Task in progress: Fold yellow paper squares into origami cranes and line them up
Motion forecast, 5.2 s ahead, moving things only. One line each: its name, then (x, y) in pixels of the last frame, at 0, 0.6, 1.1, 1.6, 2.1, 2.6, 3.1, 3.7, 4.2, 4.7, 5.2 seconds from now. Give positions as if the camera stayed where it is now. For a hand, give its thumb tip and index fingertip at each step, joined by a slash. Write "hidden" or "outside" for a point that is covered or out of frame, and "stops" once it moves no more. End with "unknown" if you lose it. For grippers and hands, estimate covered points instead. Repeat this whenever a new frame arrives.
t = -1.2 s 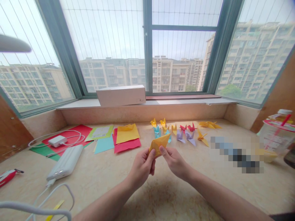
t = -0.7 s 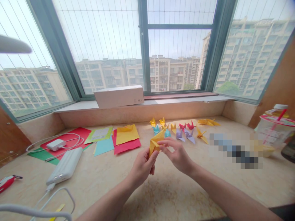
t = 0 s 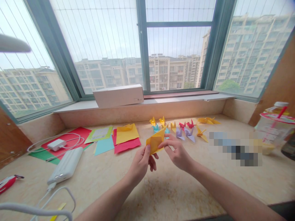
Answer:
partly folded yellow origami paper: (156, 142) (156, 142) (155, 143) (155, 143) (155, 143) (152, 143) (158, 146) (160, 148) (159, 153) (160, 153) (160, 158)
left hand: (151, 144)/(156, 154) (151, 145)/(156, 155) (156, 147)/(160, 154) (156, 148)/(158, 154) (156, 148)/(159, 153) (158, 150)/(158, 148) (155, 153)/(158, 154) (157, 155)/(159, 160) (157, 153)/(155, 143) (161, 153)/(163, 145) (158, 149)/(162, 152)
right hand: (164, 144)/(159, 150) (159, 149)/(157, 142) (155, 157)/(154, 142) (159, 151)/(157, 153) (158, 152)/(158, 153) (159, 150)/(156, 150) (166, 143)/(165, 143) (165, 144)/(165, 143) (164, 149)/(161, 145) (162, 146)/(162, 140) (161, 149)/(160, 149)

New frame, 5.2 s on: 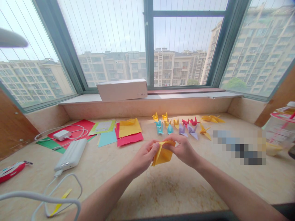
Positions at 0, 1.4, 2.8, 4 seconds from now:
partly folded yellow origami paper: (163, 153) (159, 148) (163, 151) (164, 155)
left hand: (160, 144)/(165, 147) (160, 144)/(162, 145) (161, 144)/(163, 151) (161, 146)/(159, 156)
right hand: (163, 144)/(163, 144) (161, 146)/(163, 127) (164, 141)/(163, 141) (161, 145)/(161, 141)

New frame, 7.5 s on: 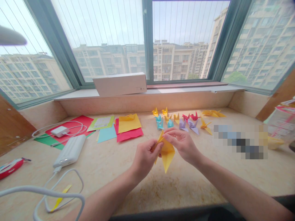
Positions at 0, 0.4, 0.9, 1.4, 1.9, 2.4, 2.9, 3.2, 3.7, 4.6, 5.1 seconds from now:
partly folded yellow origami paper: (166, 152) (162, 144) (160, 139) (162, 141) (161, 142) (162, 141) (163, 141) (162, 141) (164, 142) (164, 142) (165, 145)
left hand: (163, 144)/(161, 152) (159, 139)/(160, 143) (160, 140)/(160, 141) (163, 140)/(163, 140) (159, 137)/(162, 141) (160, 139)/(162, 139) (162, 143)/(163, 141) (160, 140)/(163, 141) (161, 139)/(164, 140) (158, 137)/(163, 140) (163, 141)/(165, 144)
right hand: (165, 136)/(163, 139) (164, 135)/(162, 130) (164, 136)/(163, 133) (166, 136)/(165, 135) (167, 138)/(163, 137) (167, 136)/(164, 133) (168, 137)/(165, 135) (169, 137)/(163, 133) (171, 138)/(162, 139) (170, 141)/(166, 138) (168, 141)/(165, 138)

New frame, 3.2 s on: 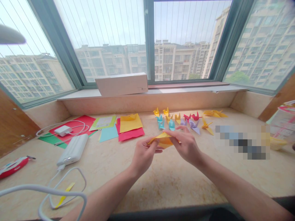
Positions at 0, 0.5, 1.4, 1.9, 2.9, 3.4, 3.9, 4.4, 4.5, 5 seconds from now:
partly folded yellow origami paper: (164, 141) (165, 142) (165, 141) (166, 144) (166, 146) (165, 143) (164, 143) stops
left hand: (162, 139)/(164, 141) (162, 138)/(165, 140) (159, 136)/(164, 140) (164, 140)/(166, 143) (163, 143)/(165, 146) (159, 136)/(165, 139) (162, 142)/(160, 135) (156, 143)/(160, 139) stops
right hand: (171, 137)/(164, 133) (172, 138)/(163, 138) (171, 141)/(167, 138) (169, 140)/(167, 137) (167, 138)/(165, 142) (170, 136)/(167, 133) (168, 142)/(162, 133) (164, 147)/(157, 136) (165, 146)/(157, 135) (168, 144)/(162, 143)

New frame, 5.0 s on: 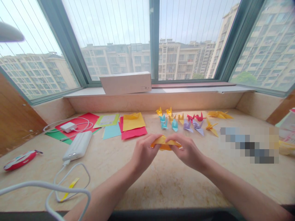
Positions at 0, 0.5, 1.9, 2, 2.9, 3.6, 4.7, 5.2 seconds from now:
partly folded yellow origami paper: (165, 143) (167, 140) (171, 143) (171, 143) (171, 139) (169, 136) stops
left hand: (159, 141)/(163, 137) (165, 140)/(164, 131) (163, 136)/(162, 129) (163, 136)/(162, 133) (163, 136)/(164, 133) (162, 135)/(165, 134) stops
right hand: (171, 144)/(166, 143) (177, 139)/(169, 136) (171, 134)/(169, 140) (170, 136)/(167, 132) (169, 143)/(161, 134) (170, 144)/(162, 135) stops

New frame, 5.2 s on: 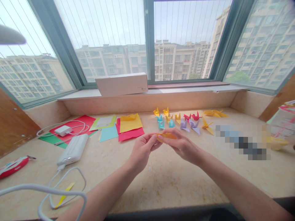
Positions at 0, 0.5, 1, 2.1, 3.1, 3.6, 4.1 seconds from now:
partly folded yellow origami paper: (167, 136) (162, 134) (163, 138) (165, 133) (167, 136) (167, 124) (158, 134)
left hand: (158, 135)/(162, 136) (153, 132)/(155, 135) (159, 137)/(157, 146) (158, 137)/(156, 144) (158, 140)/(156, 152) (154, 132)/(156, 141) (155, 132)/(159, 134)
right hand: (168, 143)/(157, 137) (167, 136)/(165, 124) (167, 137)/(165, 126) (180, 120)/(172, 126) (176, 125)/(169, 130) (176, 129)/(171, 125) (165, 140)/(160, 138)

